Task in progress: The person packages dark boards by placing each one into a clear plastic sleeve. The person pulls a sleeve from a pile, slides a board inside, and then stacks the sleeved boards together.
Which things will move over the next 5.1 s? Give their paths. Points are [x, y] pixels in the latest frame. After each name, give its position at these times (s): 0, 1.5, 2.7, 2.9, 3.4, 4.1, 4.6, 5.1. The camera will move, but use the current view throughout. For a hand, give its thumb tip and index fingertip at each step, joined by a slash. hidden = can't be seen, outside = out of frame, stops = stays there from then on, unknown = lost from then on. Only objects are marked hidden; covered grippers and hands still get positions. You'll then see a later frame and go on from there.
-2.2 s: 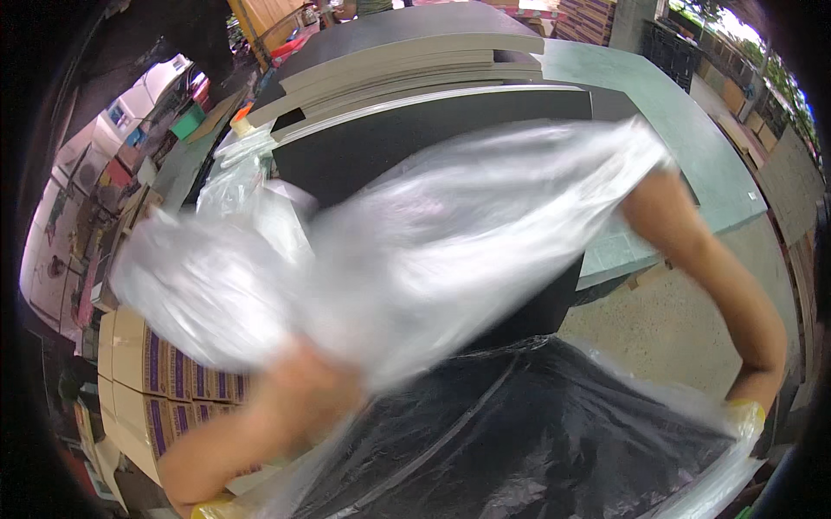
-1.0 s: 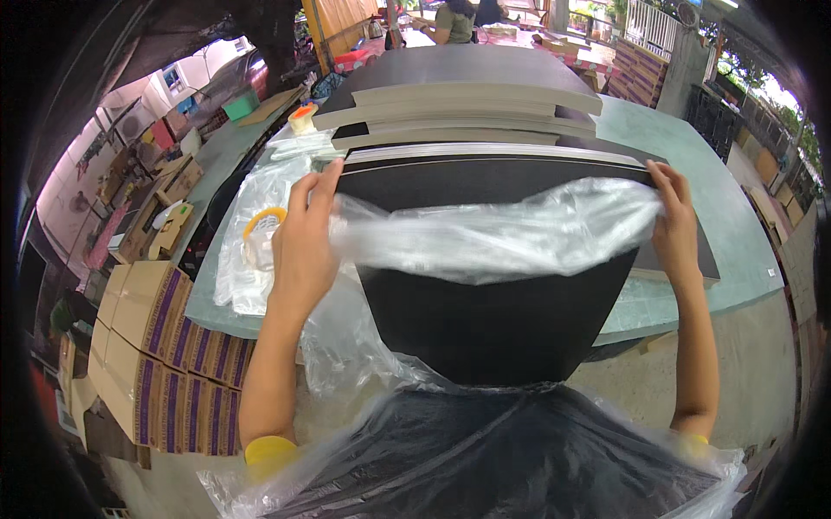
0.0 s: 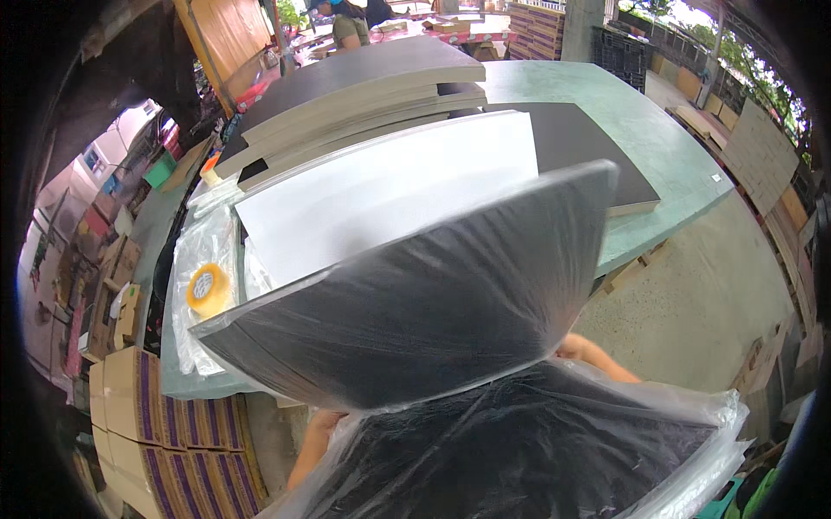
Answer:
black and white board: [435, 309] [473, 450] stops
clear plastic sleeve: [435, 309] [473, 450] stops
clear plastic sleeve: hidden [359, 355] [392, 309] [387, 307] [329, 327] [333, 339] [418, 314] [434, 242]
clear plastic sleeve: hidden hidden [275, 363] [268, 364] [268, 378] [274, 360] [277, 376] [259, 275]
left hand: [349, 420]/[355, 413] [299, 266]/[316, 274] [357, 319]/[349, 308] [347, 302]/[331, 297] [275, 336]/[264, 326] [369, 323]/[379, 321] [349, 411]/[355, 391] [316, 333]/[309, 323]
right hand: [554, 353]/[540, 350] [446, 341]/[432, 340] [467, 310]/[465, 307] [471, 315]/[481, 316] [474, 301]/[478, 306] [439, 392]/[445, 381] [531, 370]/[516, 370] [561, 223]/[548, 206]

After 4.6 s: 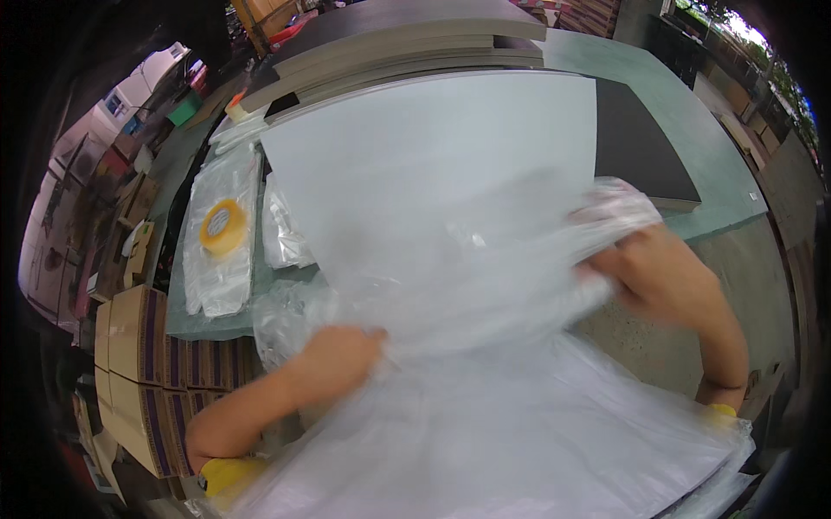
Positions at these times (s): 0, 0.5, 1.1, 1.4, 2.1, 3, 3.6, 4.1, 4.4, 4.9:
black and white board: [441, 201] [441, 201] [441, 201] [441, 201] [471, 269] [490, 448] [479, 436] stops
clear plastic sleeve: [487, 279] [515, 198] [505, 281] [393, 161] [475, 269] [490, 442] [479, 436] stops
clear plastic sleeve: [292, 318] [289, 205] [273, 271] [280, 296] [299, 338] [327, 332] [457, 297] [439, 311] [424, 295] [444, 312]
left hand: [364, 366]/[374, 344] [345, 278]/[338, 265] [331, 362]/[317, 359] [230, 203]/[230, 168] [267, 281]/[281, 268] [424, 400]/[441, 387] [457, 267]/[464, 258] [408, 264]/[399, 245] [488, 304]/[477, 307] [491, 306]/[477, 303]
right hand: [573, 360]/[555, 355] [624, 209]/[615, 188] [679, 156]/[677, 124] [621, 150]/[593, 103] [646, 249]/[627, 214] [554, 404]/[523, 382] [475, 289]/[465, 277] [508, 287]/[505, 286] [473, 270]/[484, 291] [485, 294]/[489, 295]

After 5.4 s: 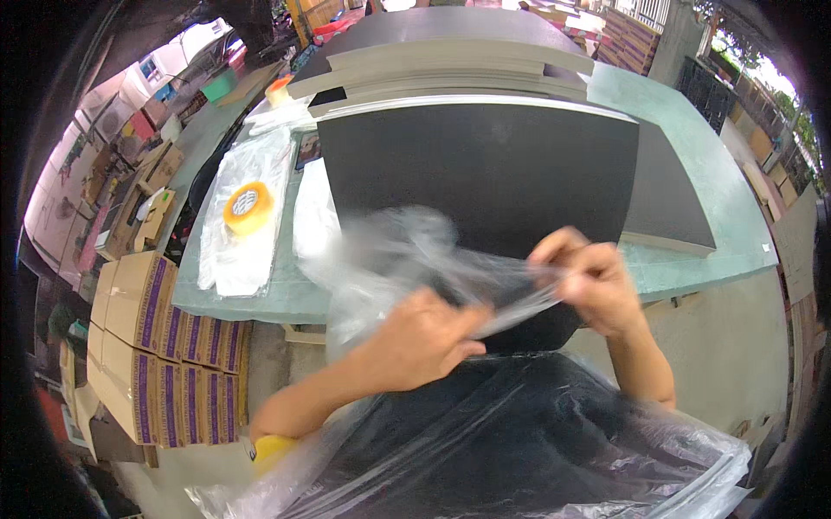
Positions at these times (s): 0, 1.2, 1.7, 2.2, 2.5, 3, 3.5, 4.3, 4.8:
black and white board: [478, 214] [478, 214] [478, 214] [478, 214] [480, 233] [479, 270] [501, 277] [473, 433] [464, 427]
clear plastic sleeve: [422, 272] [459, 323] [495, 307] [436, 177] [479, 156] [432, 251] [500, 279] [471, 435] [463, 427]
left hand: [479, 350]/[473, 311] [330, 238]/[328, 228] [329, 290]/[329, 277] [249, 174]/[249, 133] [295, 178]/[322, 121] [266, 180]/[284, 157] [392, 370]/[400, 369] [399, 375]/[402, 369] [342, 207]/[338, 197]
right hand: [575, 291]/[563, 284] [630, 340]/[632, 327] [641, 374]/[637, 363] [638, 169]/[621, 125] [670, 180]/[650, 127] [721, 193]/[707, 171] [563, 350]/[561, 352] [542, 386]/[529, 374] [534, 370]/[529, 361]

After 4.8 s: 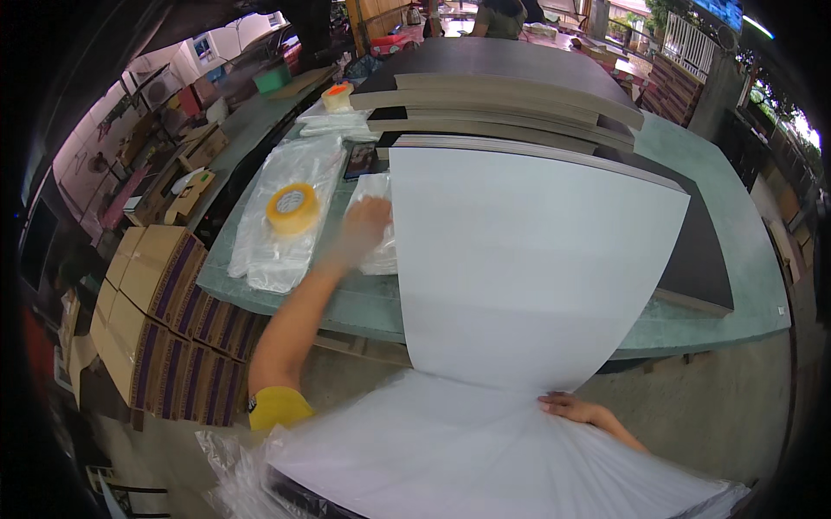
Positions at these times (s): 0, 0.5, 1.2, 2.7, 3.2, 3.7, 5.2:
black and white board: [467, 454] [463, 454] [520, 473] stops
clear plastic sleeve: [467, 454] [463, 454] [520, 473] stops
clear plastic sleeve: [374, 227] [372, 231] [426, 115] [550, 357] [561, 296] [478, 304] [503, 337]
left hand: [390, 225]/[387, 214] [383, 197]/[386, 192] [399, 64]/[401, 72] [495, 334]/[509, 309] [488, 296]/[490, 286] [474, 280]/[460, 279] [531, 368]/[517, 359]
right hand: [546, 410]/[541, 400] [547, 409]/[544, 399] [587, 358]/[579, 339] [617, 331]/[587, 308] [552, 353]/[555, 329] [546, 345]/[546, 314] [544, 339]/[555, 349]

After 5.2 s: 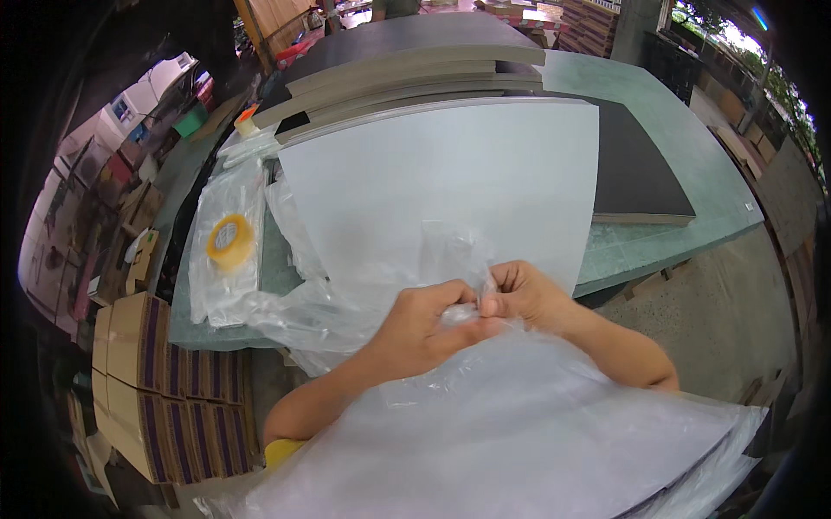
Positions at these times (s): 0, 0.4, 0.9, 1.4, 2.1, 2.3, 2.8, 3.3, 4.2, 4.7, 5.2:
black and white board: [448, 218] [448, 218] [448, 218] [448, 218] [448, 218] [448, 218] [448, 218] [441, 231] [473, 401] [481, 425] [487, 436]
clear plastic sleeve: [441, 305] [397, 293] [486, 305] [453, 349] [423, 310] [494, 236] [496, 288] [411, 153] [472, 401] [480, 422] [487, 436]
clear plastic sleeve: [305, 324] [283, 342] [291, 347] [300, 335] [313, 320] [323, 272] [273, 317] [299, 329] [303, 358] [305, 366] [435, 281]
left hand: [472, 328]/[457, 323] [277, 284]/[269, 272] [459, 326]/[458, 312] [381, 382]/[413, 372] [283, 239]/[279, 229] [384, 362]/[379, 357] [329, 353]/[321, 351] [264, 220]/[282, 147] [372, 363]/[371, 359] [419, 381]/[422, 370] [455, 307]/[438, 239]
right hand: [478, 296]/[494, 303] [549, 274]/[549, 286] [504, 336]/[504, 329] [546, 417]/[547, 402] [638, 306]/[631, 295] [653, 191]/[653, 186] [641, 207]/[634, 181] [637, 155]/[604, 103] [574, 330]/[571, 326] [525, 390]/[504, 373] [468, 315]/[455, 293]

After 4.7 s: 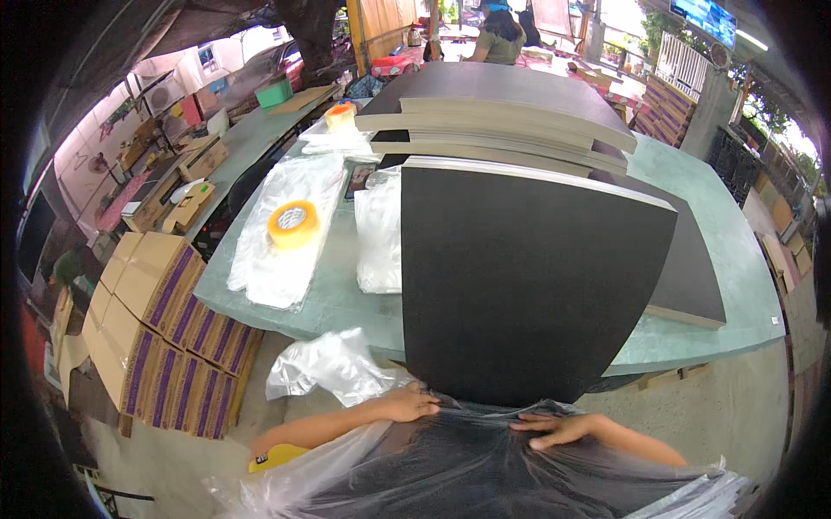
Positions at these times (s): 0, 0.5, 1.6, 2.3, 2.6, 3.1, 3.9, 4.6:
black and white board: [487, 470] [530, 477] stops
clear plastic sleeve: [487, 467] [530, 477] stops
clear plastic sleeve: [331, 367] [507, 331] [523, 383] [516, 387] [513, 371] [464, 391] [455, 345] [499, 375]
left hand: [438, 415]/[442, 405] [523, 359]/[524, 296] [518, 360]/[507, 345] [533, 377]/[522, 366] [473, 353]/[470, 346] [257, 322]/[258, 314] [387, 292]/[380, 290] [522, 413]/[525, 413]
right hand: [536, 448]/[517, 429] [524, 368]/[516, 345] [553, 362]/[550, 366] [556, 352]/[551, 367] [571, 337]/[564, 347] [602, 365]/[592, 367] [587, 350]/[585, 372] [555, 475]/[530, 474]

